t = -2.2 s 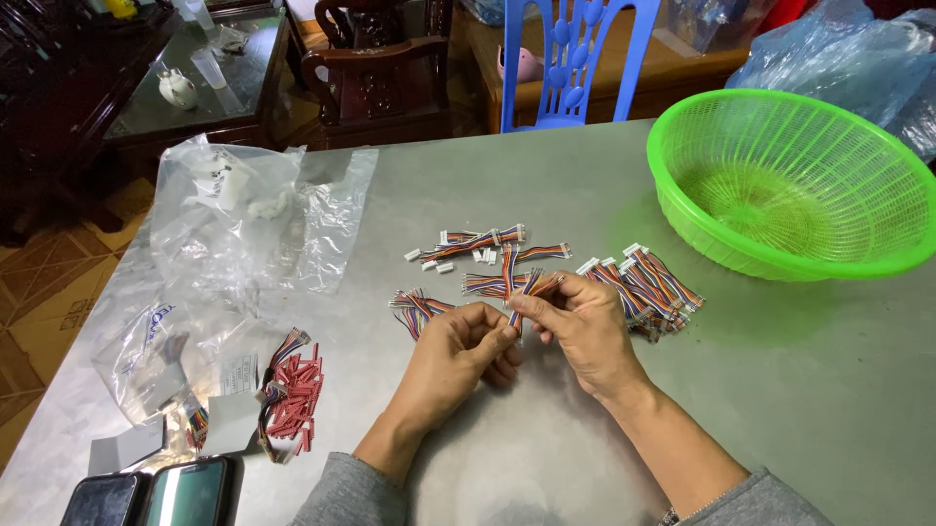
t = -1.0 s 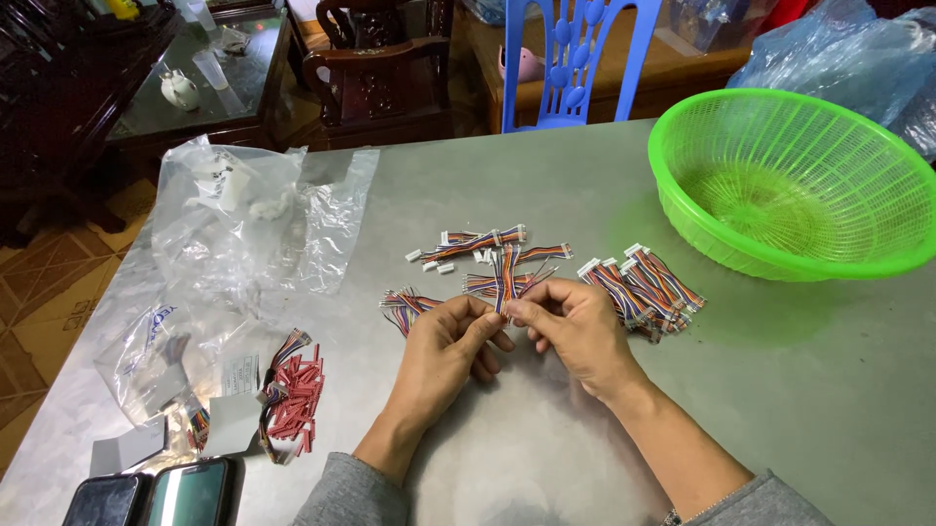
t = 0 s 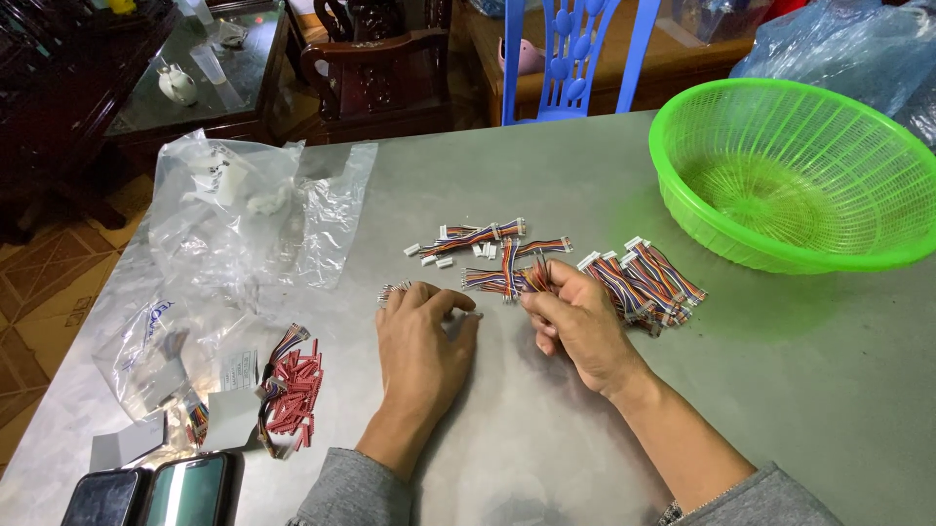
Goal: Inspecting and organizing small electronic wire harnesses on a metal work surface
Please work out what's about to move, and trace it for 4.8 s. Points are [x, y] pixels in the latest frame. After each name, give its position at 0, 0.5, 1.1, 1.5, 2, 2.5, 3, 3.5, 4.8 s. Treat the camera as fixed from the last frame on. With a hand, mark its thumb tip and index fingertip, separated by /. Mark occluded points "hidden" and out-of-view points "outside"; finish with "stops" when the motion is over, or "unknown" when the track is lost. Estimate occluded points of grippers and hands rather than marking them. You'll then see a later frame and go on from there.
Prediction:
multicolored wire harness: [540, 282] [541, 284] [528, 297] [529, 298] [521, 305] [523, 298] stops
small white connector housing: hidden hidden [489, 299] [491, 299] [494, 304] [500, 303] [498, 305] [498, 306] [506, 310]
left hand: [472, 323]/[470, 311] [495, 317]/[494, 314] [484, 298]/[495, 284] [485, 298]/[496, 283] [487, 304]/[499, 289] [495, 303]/[502, 298] [498, 316]/[504, 287] [496, 319]/[504, 290] [500, 306]/[507, 297]
right hand: [520, 296]/[521, 293] [516, 302]/[519, 293] [503, 314]/[510, 306] [501, 315]/[510, 310] [496, 327]/[506, 319] [502, 313]/[510, 308] [510, 314]/[516, 306] [502, 316]/[514, 310] [507, 310]/[514, 303]

